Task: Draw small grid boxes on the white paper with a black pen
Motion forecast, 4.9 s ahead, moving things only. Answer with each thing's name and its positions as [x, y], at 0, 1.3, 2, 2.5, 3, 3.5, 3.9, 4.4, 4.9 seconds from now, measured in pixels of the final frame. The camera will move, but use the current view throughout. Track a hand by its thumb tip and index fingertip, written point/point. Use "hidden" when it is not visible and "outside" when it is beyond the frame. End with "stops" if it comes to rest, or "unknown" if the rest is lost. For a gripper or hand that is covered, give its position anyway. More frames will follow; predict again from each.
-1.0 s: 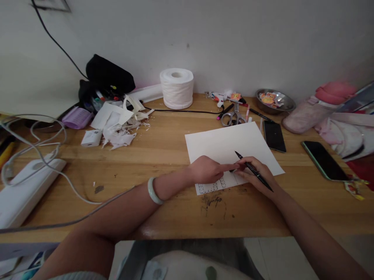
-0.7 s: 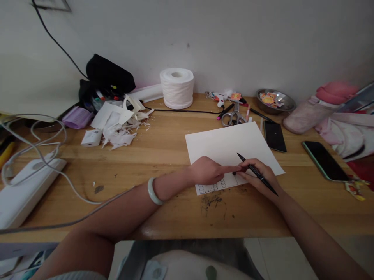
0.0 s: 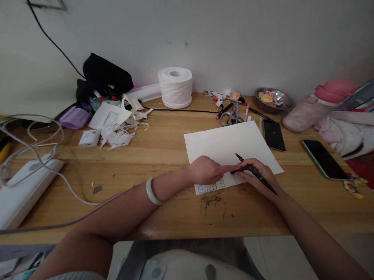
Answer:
black pen: [256, 173] [255, 173] [256, 173] [254, 183] [251, 195] [255, 194] [258, 191] [266, 182] [237, 146]

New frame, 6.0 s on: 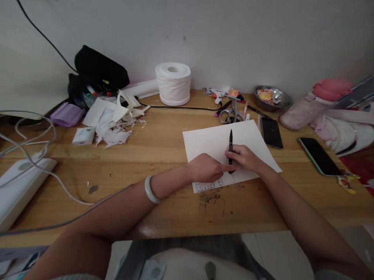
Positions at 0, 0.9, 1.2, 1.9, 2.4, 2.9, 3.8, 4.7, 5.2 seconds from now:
black pen: [231, 149] [242, 143] [248, 156] [251, 162] [252, 163] [251, 163] [251, 162] [242, 150] [239, 151]
right hand: [225, 153]/[229, 159] [234, 147]/[233, 152] [237, 160]/[232, 158] [239, 178]/[236, 168] [238, 176]/[236, 168] [238, 176]/[236, 168] [238, 175]/[235, 167] [230, 150]/[237, 158] [227, 152]/[235, 160]

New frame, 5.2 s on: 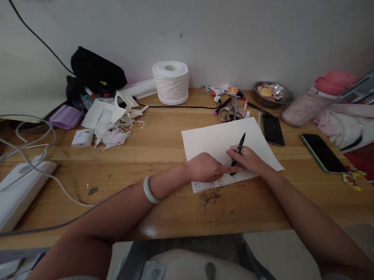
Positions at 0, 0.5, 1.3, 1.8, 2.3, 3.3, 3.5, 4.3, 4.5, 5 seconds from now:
black pen: [239, 149] [240, 149] [274, 192] [251, 197] [256, 195] [256, 203] [245, 202] [237, 190] [260, 194] [254, 188]
right hand: [227, 151]/[235, 159] [229, 150]/[237, 158] [252, 180]/[254, 181] [238, 188]/[237, 188] [241, 183]/[242, 186] [239, 190]/[234, 184] [237, 191]/[230, 180] [232, 186]/[227, 179] [242, 187]/[238, 180] [239, 175]/[238, 171]

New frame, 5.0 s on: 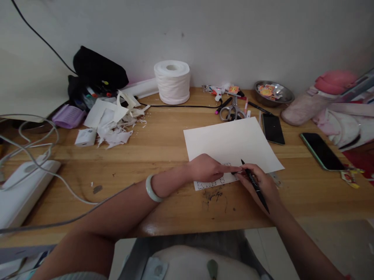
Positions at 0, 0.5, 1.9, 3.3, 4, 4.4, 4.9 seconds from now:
black pen: [255, 186] [256, 189] [252, 152] [247, 153] [246, 154] [280, 178] [261, 196]
right hand: [241, 173]/[239, 169] [241, 176]/[242, 172] [241, 152]/[245, 160] [234, 158]/[241, 165] [235, 160]/[242, 167] [257, 171]/[260, 175] [242, 185]/[243, 186]

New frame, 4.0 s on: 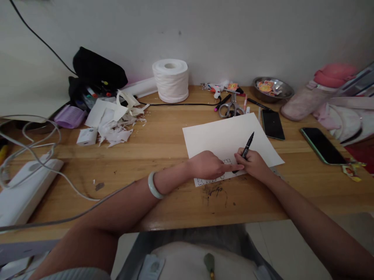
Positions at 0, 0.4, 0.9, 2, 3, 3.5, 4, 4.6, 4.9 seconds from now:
black pen: [246, 149] [280, 171] [261, 190] [246, 196] [231, 144] [228, 146] [228, 146] [252, 141] [253, 152]
right hand: [235, 155]/[242, 162] [257, 165]/[260, 170] [242, 179]/[243, 181] [235, 183]/[237, 186] [221, 149]/[231, 154] [221, 152]/[230, 157] [220, 152]/[229, 158] [240, 145]/[236, 150] [245, 170]/[241, 160]

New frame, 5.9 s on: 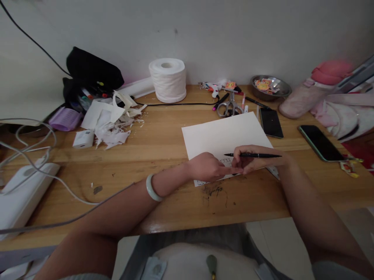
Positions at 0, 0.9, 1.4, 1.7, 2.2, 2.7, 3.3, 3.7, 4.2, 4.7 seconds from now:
black pen: [252, 155] [256, 192] [263, 187] [263, 183] [257, 193] [248, 197] [273, 141] [230, 144] [224, 148] [228, 146]
right hand: [245, 173]/[238, 164] [240, 184]/[241, 184] [243, 178]/[246, 180] [244, 176]/[247, 178] [242, 183]/[242, 184] [236, 185]/[235, 186] [253, 143]/[258, 151] [220, 148]/[228, 155] [218, 156]/[227, 161] [221, 151]/[228, 156]

